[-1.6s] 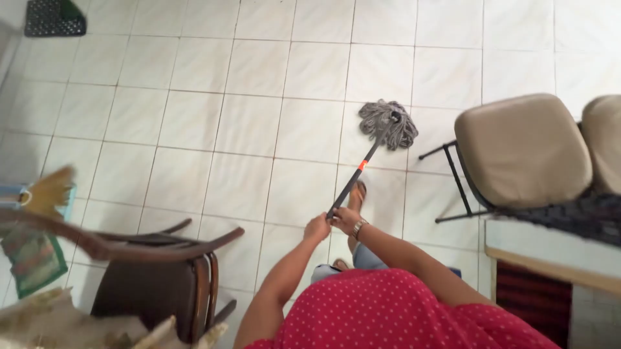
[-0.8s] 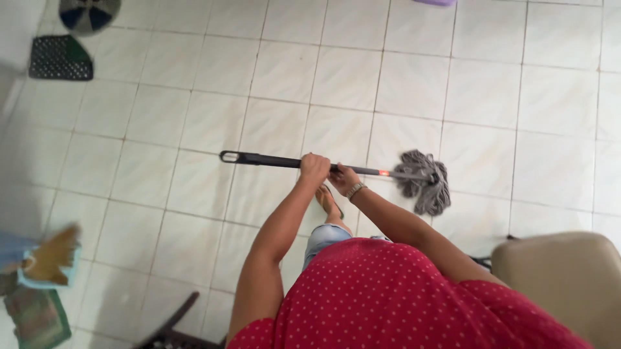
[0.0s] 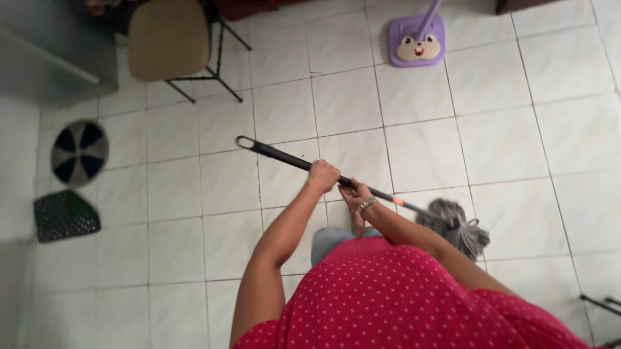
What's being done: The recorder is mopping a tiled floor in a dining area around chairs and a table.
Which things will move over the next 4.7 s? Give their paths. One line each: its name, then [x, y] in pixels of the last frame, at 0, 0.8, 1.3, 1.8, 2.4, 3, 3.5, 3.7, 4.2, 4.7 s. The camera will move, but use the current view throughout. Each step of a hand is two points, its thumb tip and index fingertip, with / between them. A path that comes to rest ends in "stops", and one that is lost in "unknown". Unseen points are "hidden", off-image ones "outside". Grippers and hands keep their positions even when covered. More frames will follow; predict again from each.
grey string mop with black handle: [397, 201] [269, 45] [208, 2] [192, 22] [179, 14] outside stops
left hand: [329, 181]/[331, 180] outside outside outside outside outside outside outside outside outside
right hand: [354, 179]/[350, 181] [285, 23]/[280, 34] outside outside outside outside outside outside outside outside

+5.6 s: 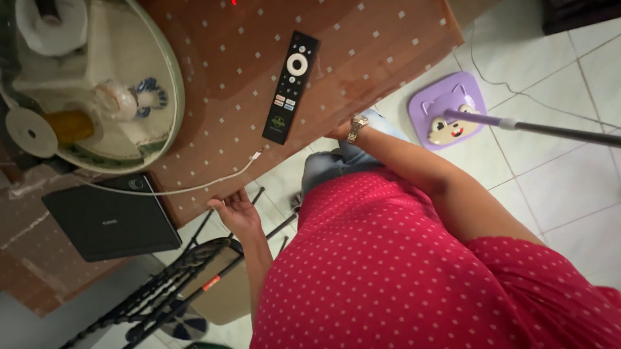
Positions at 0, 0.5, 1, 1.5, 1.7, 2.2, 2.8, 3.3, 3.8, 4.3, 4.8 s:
grey string mop with black handle: [211, 283] [211, 283] [211, 283] [211, 283] [194, 278] outside [305, 325] [337, 302] [347, 323] [361, 320] [361, 266]
left hand: [210, 206]/[213, 183] [219, 190]/[217, 177] [252, 239]/[242, 230] [104, 320]/[93, 348] [84, 322]/[85, 317] outside outside outside outside outside outside/[375, 326]
right hand: [302, 124]/[292, 103] [327, 100]/[320, 93] [308, 91]/[306, 70] [251, 253]/[242, 247] [262, 289]/[259, 277] [216, 328]/[209, 335] [283, 314]/[282, 312] [343, 325]/[337, 325] outside outside outside

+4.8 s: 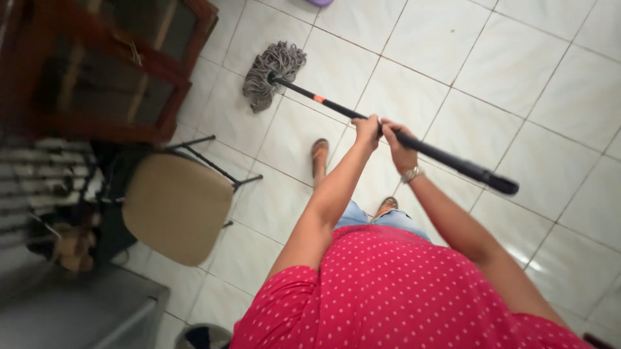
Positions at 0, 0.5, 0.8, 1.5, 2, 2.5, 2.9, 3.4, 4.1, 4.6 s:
grey string mop with black handle: [318, 99] [253, 65] [282, 79] [460, 186] [452, 64] [510, 120] [540, 76] [570, 117] outside outside
left hand: [373, 114]/[351, 121] [290, 81]/[269, 78] [321, 93]/[296, 93] [494, 248]/[463, 216] [487, 103]/[460, 87] [587, 157]/[556, 173] [600, 126]/[572, 99] outside outside outside
right hand: [385, 129]/[384, 126] [289, 90]/[288, 86] [339, 106]/[338, 104] [519, 307]/[522, 307] [523, 140]/[528, 139] outside outside outside outside outside

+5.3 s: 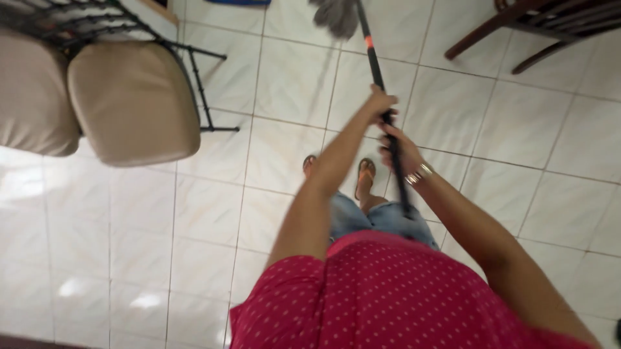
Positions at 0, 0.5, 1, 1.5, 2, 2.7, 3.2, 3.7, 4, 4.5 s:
grey string mop with black handle: [370, 43] [308, 139] [312, 60] [294, 106] outside outside [260, 71] [271, 11] outside [255, 57]
left hand: [397, 100]/[370, 86] [292, 217]/[284, 204] [287, 131]/[282, 117] [270, 177]/[262, 160] [296, 54]/[288, 34] [291, 25]/[286, 18] [230, 143]/[227, 138] [243, 72]/[239, 73] outside [226, 131]/[219, 121]
right hand: [388, 126]/[380, 126] [296, 168]/[295, 175] [297, 107]/[297, 109] [273, 160]/[273, 163] [292, 29]/[296, 22] [294, 38]/[299, 41] [240, 130]/[244, 136] [259, 77]/[259, 75] [258, 3]/[267, 3] [241, 90]/[259, 96]

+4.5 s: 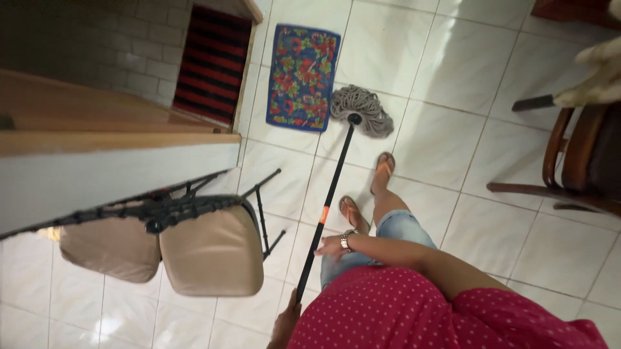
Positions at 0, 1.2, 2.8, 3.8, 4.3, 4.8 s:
grey string mop with black handle: [324, 214] [321, 196] [372, 81] [350, 141] outside [347, 80]
right hand: [313, 253]/[324, 243] [312, 196]/[325, 205] [336, 114]/[336, 117] [346, 136]/[351, 137] outside/[372, 10] [339, 96]/[339, 105]

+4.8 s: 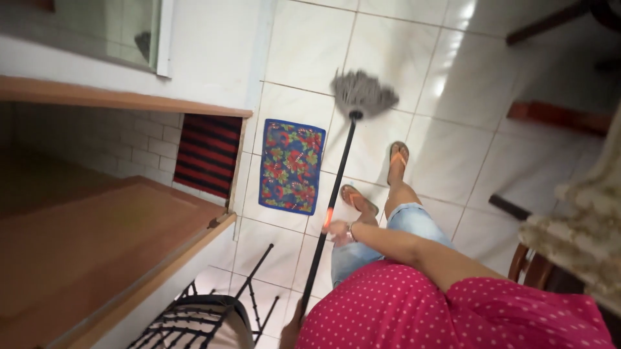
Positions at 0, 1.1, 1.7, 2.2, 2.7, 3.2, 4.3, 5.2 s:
grey string mop with black handle: [328, 218] [352, 141] [326, 135] [338, 92] [329, 157] outside outside outside
left hand: [307, 307]/[298, 289] [337, 227]/[328, 212] [329, 211]/[318, 199] [342, 181]/[330, 168] [329, 241]/[319, 232] [308, 81]/[303, 74] [306, 21]/[305, 1] [313, 25]/[314, 10]
right hand: [322, 229]/[323, 229] [342, 217]/[338, 212] [329, 175]/[329, 173] [349, 176]/[345, 175] [353, 182]/[341, 180] [306, 82]/[305, 90] [308, 18]/[309, 21] [332, 20]/[330, 26]

